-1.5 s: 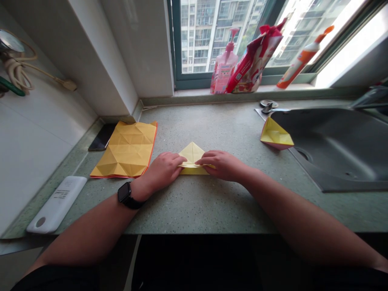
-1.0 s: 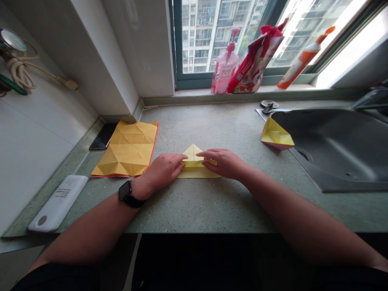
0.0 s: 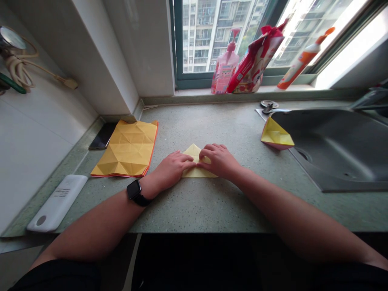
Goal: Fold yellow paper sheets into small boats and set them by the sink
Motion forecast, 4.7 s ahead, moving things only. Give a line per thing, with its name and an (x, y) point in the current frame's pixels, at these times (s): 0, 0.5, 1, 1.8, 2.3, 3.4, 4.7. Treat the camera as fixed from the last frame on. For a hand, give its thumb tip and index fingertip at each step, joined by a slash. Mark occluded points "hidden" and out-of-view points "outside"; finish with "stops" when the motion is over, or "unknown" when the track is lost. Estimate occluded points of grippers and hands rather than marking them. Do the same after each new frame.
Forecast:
left hand: (187, 167)/(198, 167) (184, 168)/(197, 168) (182, 167)/(196, 168) (185, 169)/(194, 169) (186, 170)/(193, 171) (189, 171)/(193, 169) (180, 161)/(181, 163)
right hand: (196, 163)/(200, 162) (198, 165)/(199, 157) (214, 164)/(210, 146) (222, 147)/(217, 137) (225, 164)/(220, 143) (202, 169)/(195, 167) (200, 170)/(194, 164)

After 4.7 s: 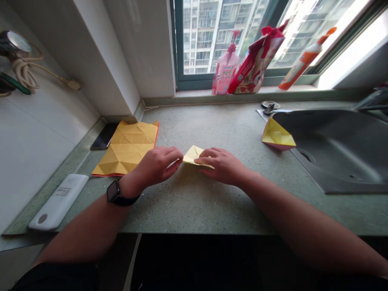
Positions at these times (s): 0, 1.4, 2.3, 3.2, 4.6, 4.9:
left hand: (180, 161)/(181, 163) (186, 176)/(187, 166) (184, 169)/(184, 172) (182, 161)/(191, 160) (195, 177)/(199, 168) (194, 177)/(198, 169)
right hand: (200, 170)/(194, 165) (199, 169)/(195, 165) (204, 167)/(200, 170) (208, 160)/(201, 156) (207, 163)/(214, 164) (219, 164)/(226, 163)

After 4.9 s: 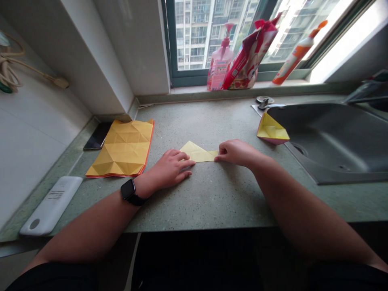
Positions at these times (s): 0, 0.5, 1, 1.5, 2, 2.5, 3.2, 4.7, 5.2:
pale yellow folded paper: (192, 154) (192, 154) (192, 152) (191, 153) (190, 154) (189, 154) (185, 149) (179, 156) (180, 158)
left hand: (191, 174)/(195, 166) (192, 173)/(196, 164) (191, 172)/(196, 166) (188, 169)/(188, 166) (172, 165)/(167, 169) (182, 163)/(183, 159) (187, 172)/(189, 159) (188, 176)/(193, 164) (190, 177)/(195, 166)
right hand: (215, 160)/(223, 159) (211, 144)/(220, 148) (198, 158)/(194, 160) (197, 160)/(194, 160) (196, 160)/(194, 160) (197, 161)/(193, 159) (195, 167)/(189, 163) (203, 159)/(202, 163) (201, 157)/(201, 159)

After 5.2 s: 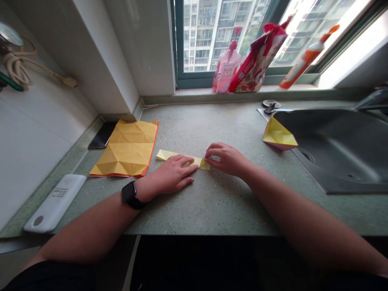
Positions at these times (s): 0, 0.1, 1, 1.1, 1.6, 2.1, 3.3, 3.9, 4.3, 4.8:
pale yellow folded paper: (183, 160) (183, 160) (183, 161) (183, 161) (184, 161) (184, 161) (196, 163) (199, 156) stops
left hand: (194, 180)/(199, 169) (194, 181)/(199, 168) (196, 183)/(201, 168) (196, 183)/(201, 169) (196, 183)/(201, 170) (198, 181)/(201, 169) (185, 170)/(184, 167) (188, 174)/(194, 164) (186, 169)/(187, 170) (189, 170)/(191, 171)
right hand: (205, 160)/(205, 162) (205, 159)/(206, 161) (200, 164)/(197, 154) (200, 164)/(197, 153) (207, 160)/(204, 149) (203, 159)/(202, 148) (214, 150)/(208, 141) (201, 165)/(196, 167) (201, 167)/(194, 166) (201, 170)/(194, 170)

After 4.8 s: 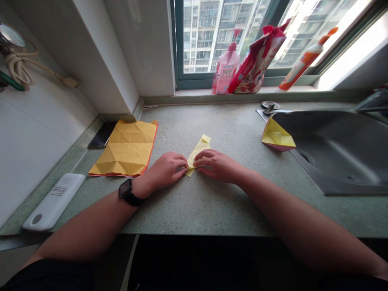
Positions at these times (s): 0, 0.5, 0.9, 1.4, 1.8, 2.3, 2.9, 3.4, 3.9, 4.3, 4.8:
left hand: (187, 170)/(189, 171) (186, 169)/(188, 164) (186, 170)/(190, 171) (186, 174)/(186, 176) (181, 176)/(178, 179) (182, 174)/(184, 177) (181, 170)/(175, 171) (181, 167)/(177, 163) (179, 164)/(175, 162) (178, 162)/(178, 159) (180, 165)/(174, 166)
right hand: (199, 170)/(192, 171) (200, 173)/(189, 167) (198, 175)/(189, 172) (198, 174)/(190, 173) (196, 176)/(189, 172) (197, 176)/(189, 173) (207, 157)/(202, 153) (207, 160)/(205, 156) stops

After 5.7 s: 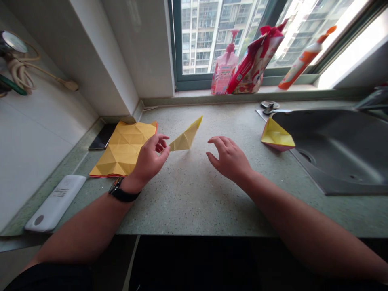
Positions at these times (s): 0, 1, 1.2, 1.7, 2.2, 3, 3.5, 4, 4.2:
pale yellow folded paper: (186, 137) (186, 155) (179, 156) (176, 159) (177, 161) stops
left hand: (168, 147)/(169, 140) (184, 168)/(189, 171) (184, 169)/(189, 168) (186, 175)/(192, 172) (188, 178)/(194, 174) (189, 181)/(197, 174) stops
right hand: (209, 152)/(205, 144) (197, 170)/(191, 167) (197, 176)/(192, 170) (200, 168)/(198, 172) (202, 164)/(200, 168) (198, 165)/(196, 160) (199, 166)/(197, 152) (205, 162)/(204, 149) (201, 161)/(202, 148)

